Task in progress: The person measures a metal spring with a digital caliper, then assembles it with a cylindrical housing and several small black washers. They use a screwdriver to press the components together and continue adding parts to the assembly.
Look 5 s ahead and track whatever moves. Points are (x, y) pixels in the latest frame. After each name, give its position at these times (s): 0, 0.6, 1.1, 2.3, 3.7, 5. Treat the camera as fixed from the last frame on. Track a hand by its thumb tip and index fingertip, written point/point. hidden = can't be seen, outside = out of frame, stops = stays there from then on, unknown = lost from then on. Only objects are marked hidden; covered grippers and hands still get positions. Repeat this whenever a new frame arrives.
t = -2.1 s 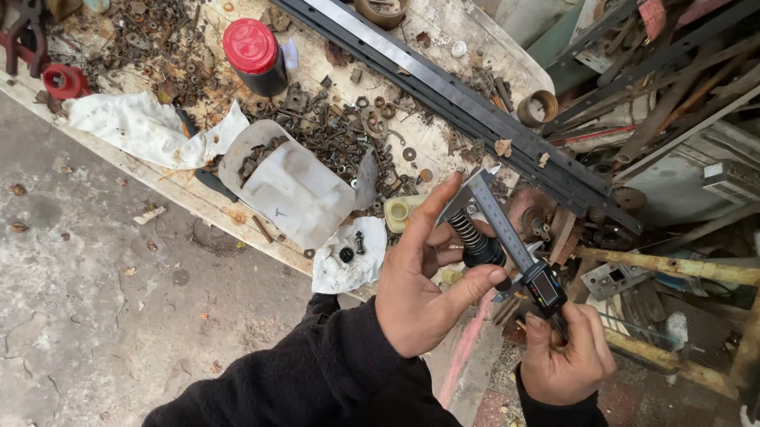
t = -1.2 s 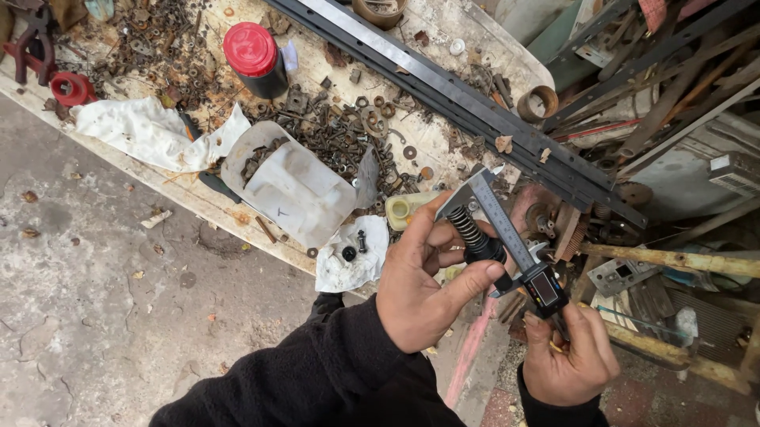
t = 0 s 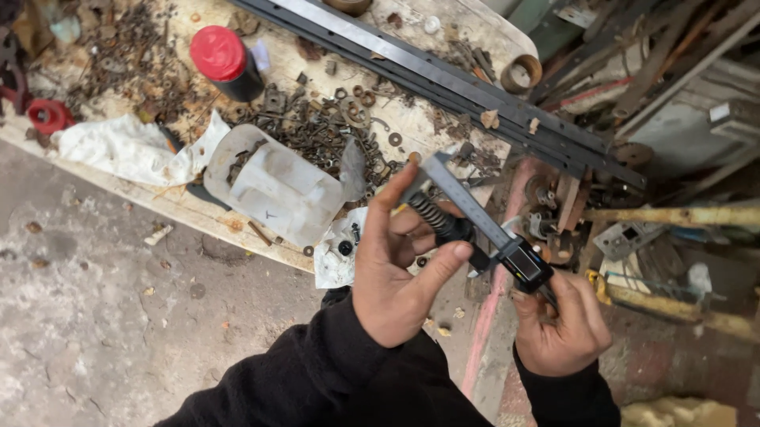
digital caliper: (501, 241) (496, 233) (490, 223) (425, 148) (541, 406) (402, 380)
black cylindrical piston with metal spring: (449, 228) (451, 216) (442, 205) (323, 275) (441, 415) (349, 392)
left hand: (465, 250)/(412, 163) (457, 234)/(399, 162) (449, 220)/(395, 154) (323, 270)/(305, 240) (475, 416)/(454, 422) (375, 400)/(380, 383)
right hand: (525, 281)/(545, 265) (524, 275)/(557, 254) (514, 260)/(541, 242) (442, 171)/(455, 159) outside/(547, 390) (402, 374)/(414, 361)

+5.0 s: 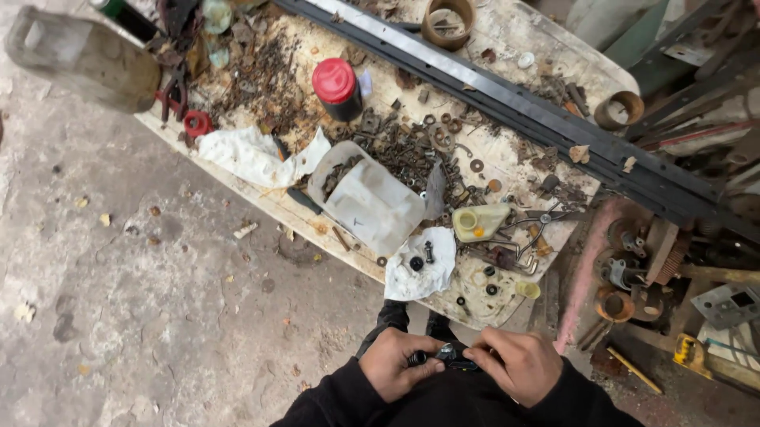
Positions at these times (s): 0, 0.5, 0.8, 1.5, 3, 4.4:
digital caliper: (468, 359) (468, 340) (512, 370) (571, 394) (596, 351) (604, 356)
black cylindrical piston with metal spring: (417, 358) (428, 313) (514, 353) outside (650, 408) (623, 403)
left hand: (441, 369)/(447, 357) (453, 330)/(450, 340) (541, 369)/(538, 374) outside outside/(661, 404) (669, 425)/(650, 420)
right hand: (468, 354)/(481, 344) (499, 379)/(516, 338) outside/(611, 408) outside outside outside

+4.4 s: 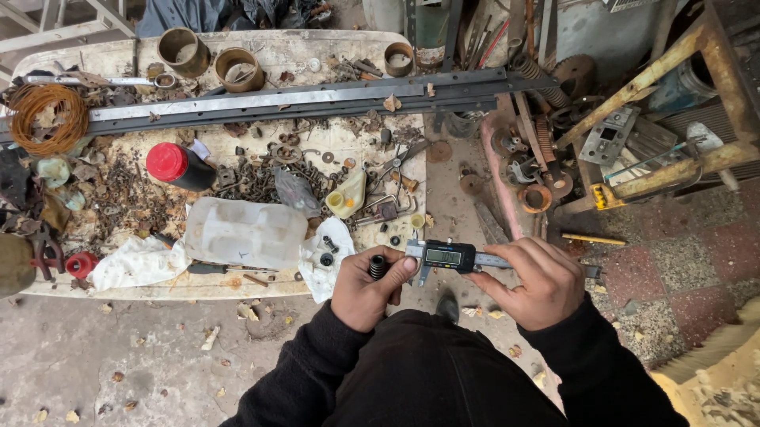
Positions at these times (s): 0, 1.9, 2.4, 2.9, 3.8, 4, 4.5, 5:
digital caliper: (484, 260) (359, 148) stops
black cylindrical piston with metal spring: (379, 268) (316, 170) (314, 182) (328, 164) (414, 368) (395, 396) outside outside
left hand: (411, 264)/(412, 270) (325, 169)/(322, 173) (325, 184)/(314, 191) (323, 139)/(332, 132) (389, 379)/(382, 347) (363, 417)/(358, 379) outside outside

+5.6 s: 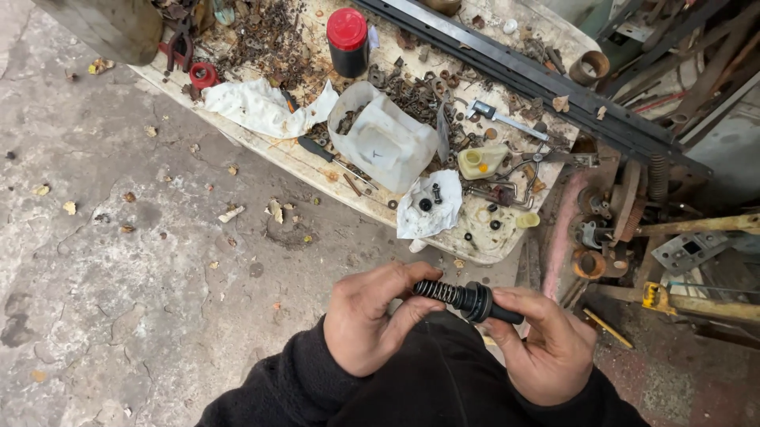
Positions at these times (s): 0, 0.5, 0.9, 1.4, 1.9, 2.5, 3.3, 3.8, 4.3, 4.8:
black cylindrical piston with metal spring: (469, 300) (497, 308) (510, 322) (522, 340) (532, 343) (537, 333) (533, 330) (529, 352) (514, 356) (497, 340)
left hand: (440, 310)/(435, 276) (469, 309)/(466, 278) (476, 342)/(481, 297) (492, 357)/(498, 314) (539, 355)/(558, 308) (549, 322)/(553, 288) (540, 313)/(557, 293) (529, 335)/(553, 320) (514, 334)/(531, 338) (493, 330)/(504, 323)
right hand: (484, 320)/(501, 294) (512, 322)/(530, 303) (525, 338)/(539, 310) (515, 366)/(516, 298) (555, 361)/(500, 327) (559, 332)/(506, 345) (557, 327)/(513, 349) (552, 358)/(506, 365) (534, 362)/(499, 369) (489, 357)/(472, 338)

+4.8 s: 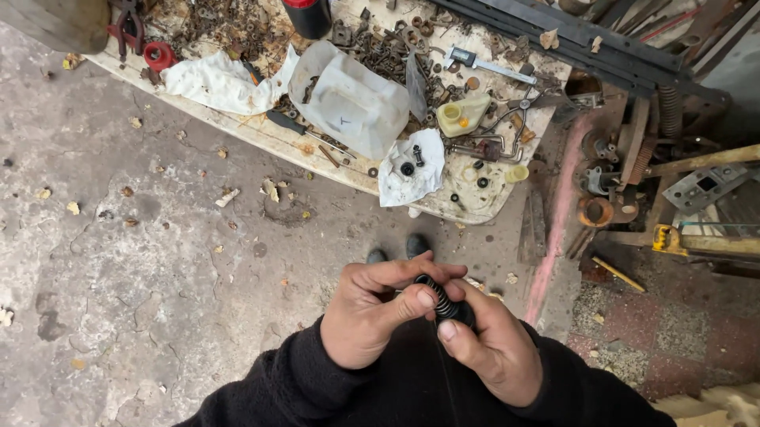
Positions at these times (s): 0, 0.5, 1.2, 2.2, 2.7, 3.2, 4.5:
black cylindrical piston with metal spring: (444, 305) (451, 301) (466, 327) (461, 329) (459, 324) (459, 318) (474, 294)
left hand: (433, 296)/(448, 287) (438, 293)/(445, 268) (442, 358)/(448, 320) (445, 370)/(438, 324) (445, 359)/(434, 312) (442, 346)/(441, 305) (336, 225)/(333, 224)
right hand: (437, 323)/(425, 304) (440, 317)/(444, 286) (450, 346)/(457, 301) (433, 342)/(468, 285) (433, 337)/(463, 283) (439, 332)/(454, 282) (467, 298)/(462, 295)

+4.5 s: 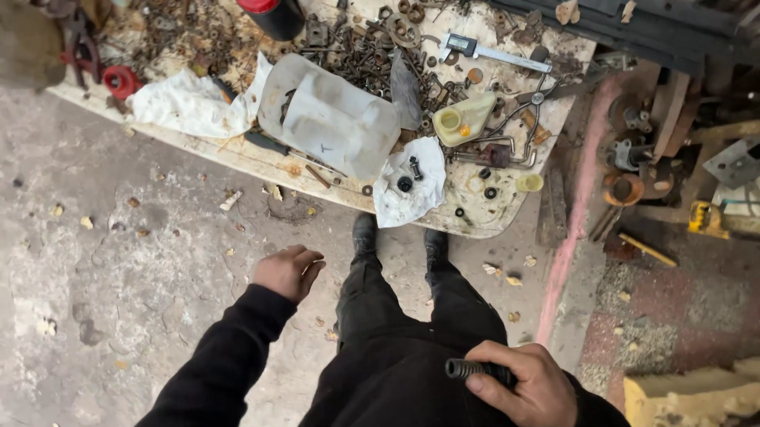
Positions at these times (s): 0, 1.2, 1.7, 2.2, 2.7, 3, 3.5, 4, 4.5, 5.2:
black cylindrical piston with metal spring: (480, 370) (441, 311) (445, 305) (452, 308) (464, 290) (476, 265) (472, 286) (420, 338) (411, 366) (412, 381)
small black rubber washer: (460, 212) (460, 212) (460, 212) (435, 173) (442, 176) (446, 202) (415, 282) outside outside outside
left hand: (324, 263)/(321, 261) (380, 189)/(377, 177) (390, 190)/(388, 181) (427, 201)/(425, 192) (431, 202)/(433, 195) (439, 226)/(440, 217) (412, 287)/(419, 281) (329, 369)/(331, 356) (312, 410)/(310, 405) (318, 425)/(317, 423)
right hand: (471, 379)/(466, 365) (438, 309)/(435, 315) (443, 304)/(439, 309) (451, 307)/(444, 313) (463, 293)/(456, 295) (454, 271)/(460, 264) (437, 300)/(447, 286) (380, 346)/(390, 329) (368, 372)/(376, 354) (369, 388)/(377, 369)

